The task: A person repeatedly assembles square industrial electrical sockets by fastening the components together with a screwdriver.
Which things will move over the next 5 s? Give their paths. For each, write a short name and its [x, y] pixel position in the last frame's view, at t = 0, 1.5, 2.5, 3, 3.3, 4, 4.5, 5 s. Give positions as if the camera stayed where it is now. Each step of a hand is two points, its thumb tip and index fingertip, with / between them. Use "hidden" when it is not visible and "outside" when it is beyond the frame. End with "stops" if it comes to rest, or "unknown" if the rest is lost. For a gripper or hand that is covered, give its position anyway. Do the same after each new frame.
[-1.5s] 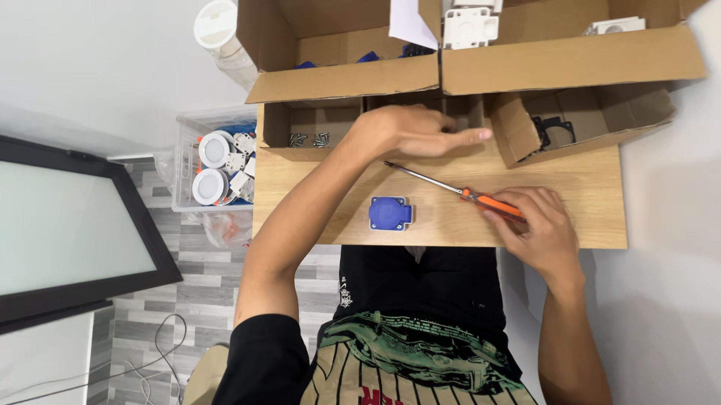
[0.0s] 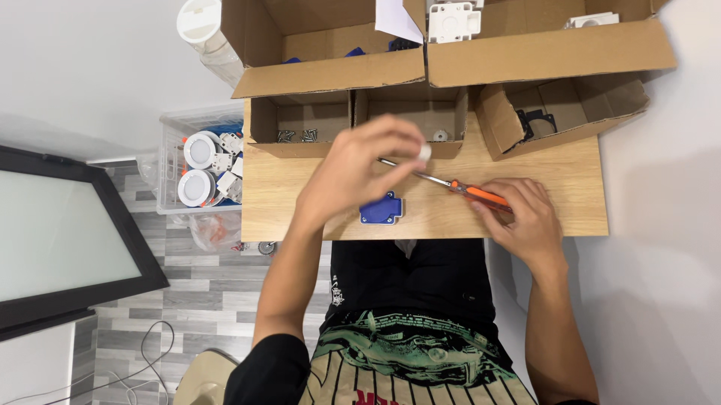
blue and white square socket: [382, 209] [382, 221] [394, 242] [384, 242] [381, 244] [382, 249] [393, 270] [390, 292]
small white round cap: [425, 152] [419, 225] [426, 236] [413, 244] [419, 247] hidden hidden hidden
left hand: [421, 178]/[426, 166] [410, 244]/[386, 209] [419, 262]/[401, 238] [411, 269]/[388, 231] [406, 275]/[386, 231] [402, 284]/[372, 233] [397, 323]/[377, 253] [391, 316]/[377, 269]
right hand: [477, 208]/[485, 196] [423, 235]/[425, 224] [429, 247]/[433, 235] [435, 265]/[440, 244] [423, 262]/[423, 244] [438, 257]/[428, 226] [413, 294]/[429, 230] [422, 323]/[432, 272]

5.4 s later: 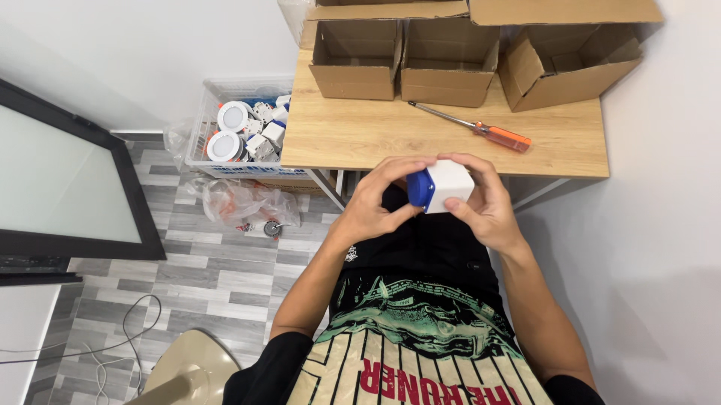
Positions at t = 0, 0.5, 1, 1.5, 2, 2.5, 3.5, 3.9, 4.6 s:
blue and white square socket: [439, 187] [428, 180] [434, 182] [413, 158] [413, 158] [411, 158] [254, 112] [266, 116] hidden
left hand: [436, 216]/[429, 166] [429, 207]/[413, 152] [429, 214]/[415, 152] [415, 184]/[407, 143] [407, 178]/[400, 137] [415, 191]/[393, 132] [271, 110]/[246, 99] [279, 122]/[262, 110] [407, 5]/[369, 8]
right hand: [450, 205]/[459, 161] [433, 220]/[450, 180] [447, 201]/[454, 150] [435, 187]/[440, 132] [427, 190]/[438, 149] [424, 178]/[424, 138] [407, 150]/[403, 140] [410, 147]/[406, 139] [424, 142]/[420, 133]

